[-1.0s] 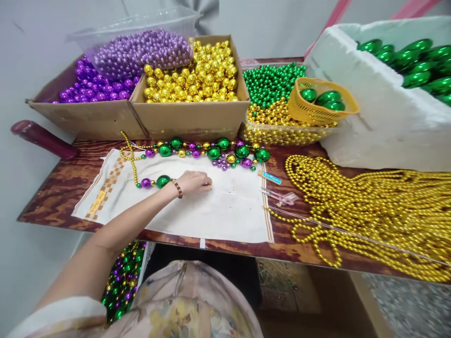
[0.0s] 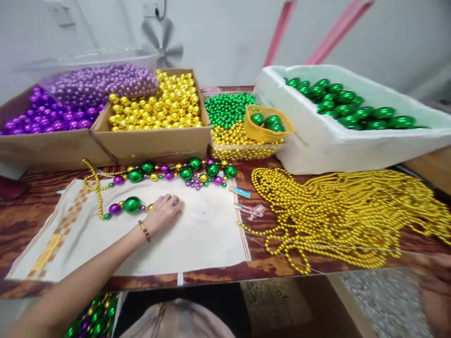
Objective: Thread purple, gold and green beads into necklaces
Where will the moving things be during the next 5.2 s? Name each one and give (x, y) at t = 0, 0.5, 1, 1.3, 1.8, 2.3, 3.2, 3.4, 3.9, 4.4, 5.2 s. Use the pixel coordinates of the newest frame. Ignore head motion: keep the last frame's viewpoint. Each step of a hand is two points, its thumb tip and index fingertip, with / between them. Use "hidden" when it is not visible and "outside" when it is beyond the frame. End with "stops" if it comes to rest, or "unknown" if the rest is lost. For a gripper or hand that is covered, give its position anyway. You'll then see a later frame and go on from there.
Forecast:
large green bead: (273, 122) (273, 122) (287, 117) (246, 174) (222, 222) (221, 220) (204, 212) (192, 194) (185, 185) (194, 196) (213, 221)
long threaded needle: hidden (255, 220) (267, 216) (259, 206) (246, 188) (239, 198) (229, 214) (212, 214) (200, 218) (203, 220) (213, 204)
left hand: (179, 210)/(182, 207) (281, 120)/(274, 124) (304, 115)/(292, 115) (262, 166)/(262, 160) (228, 238)/(225, 203) (229, 232)/(221, 206) (206, 222)/(205, 203) (190, 200)/(188, 185) (178, 185)/(181, 174) (189, 199)/(189, 184) (204, 215)/(204, 196)

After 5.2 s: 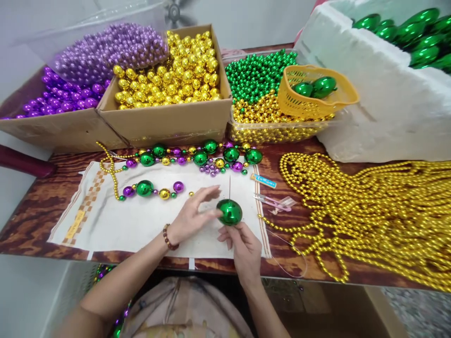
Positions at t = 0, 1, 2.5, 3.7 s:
large green bead: (229, 212) (222, 215) (246, 225) hidden
long threaded needle: (230, 194) (219, 200) (268, 212) hidden
small lilac bead: hidden (204, 175) hidden (210, 195)
left hand: (218, 207)/(220, 185) (203, 174)/(207, 171) (269, 209)/(266, 214) (210, 196)/(209, 199)
right hand: (229, 224)/(224, 230) (229, 232)/(224, 237) (267, 225)/(260, 220) unknown

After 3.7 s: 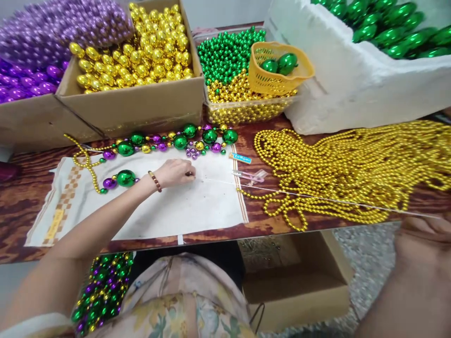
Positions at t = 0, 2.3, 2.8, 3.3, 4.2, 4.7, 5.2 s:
long threaded needle: hidden (223, 192) (217, 183) (216, 186) (208, 188) (208, 189) (207, 170)
medium gold bead: hidden (129, 50) (200, 157) (200, 160) (199, 157) (201, 166) (209, 176)
left hand: (193, 177)/(193, 180) (125, 36)/(123, 44) (196, 155)/(204, 153) (204, 163)/(202, 154) (197, 153)/(201, 149) (200, 169)/(202, 154) (209, 177)/(211, 165)

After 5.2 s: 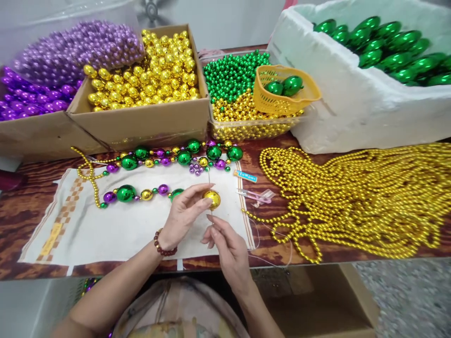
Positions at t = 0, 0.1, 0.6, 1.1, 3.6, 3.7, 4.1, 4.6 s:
long threaded needle: (210, 191) (220, 191) (231, 199) (227, 198) hidden hidden (220, 194) (217, 196)
medium gold bead: (212, 200) (221, 206) (232, 219) (231, 218) hidden hidden (223, 217) (221, 220)
medium purple bead: hidden hidden hidden hidden hidden hidden (172, 156) (203, 179)
small green bead: hidden hidden hidden (217, 167) hidden hidden (222, 206) (219, 209)
left hand: (212, 201)/(215, 187) (222, 208)/(223, 193) (206, 166)/(207, 168) (219, 170)/(217, 167) (68, 96)/(56, 97) (52, 83)/(52, 89) (169, 155)/(177, 145) (206, 185)/(206, 170)
right hand: (213, 228)/(206, 219) (221, 227)/(214, 221) (234, 230)/(229, 234) (235, 230)/(229, 232) unknown

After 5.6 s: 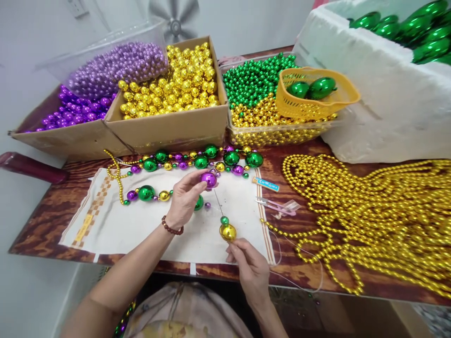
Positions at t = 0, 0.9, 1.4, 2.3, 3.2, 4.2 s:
long threaded needle: (220, 206) (217, 205) (221, 209) (210, 204) hidden (235, 197)
medium gold bead: (228, 232) (225, 231) (225, 229) (217, 225) (219, 231) (228, 209)
medium purple bead: (209, 180) (207, 177) (213, 193) (201, 185) (200, 195) (239, 185)
small green bead: (225, 221) (222, 219) (222, 218) (212, 213) (215, 221) (232, 199)
left hand: (207, 182)/(207, 171) (204, 175)/(206, 168) (213, 198)/(212, 183) (201, 185)/(199, 176) (211, 205)/(206, 181) (239, 180)/(243, 177)
right hand: (234, 245)/(228, 252) (231, 243)/(225, 247) (229, 238)/(222, 244) (222, 238)/(217, 243) (219, 236)/(213, 245) (244, 220)/(236, 224)

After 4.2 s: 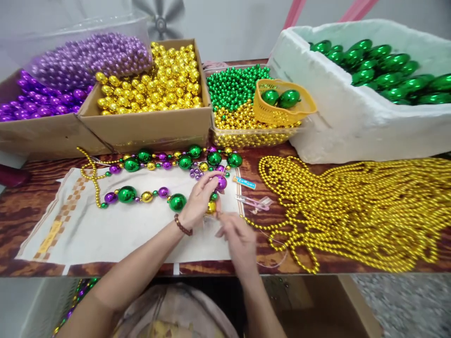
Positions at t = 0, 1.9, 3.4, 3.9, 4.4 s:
long threaded needle: (218, 194) hidden (355, 48) outside (360, 52)
medium gold bead: (211, 207) hidden (201, 213) stops
medium purple bead: (221, 183) (215, 204) (218, 202) stops
small green bead: (214, 196) hidden (210, 205) stops
yellow plastic basket: (283, 103) (283, 103) (312, 92) (335, 66) (308, 93)
left hand: (221, 179)/(224, 176) (215, 207)/(216, 205) (272, 98)/(276, 98) (289, 118)/(292, 113) (265, 123)/(265, 120)

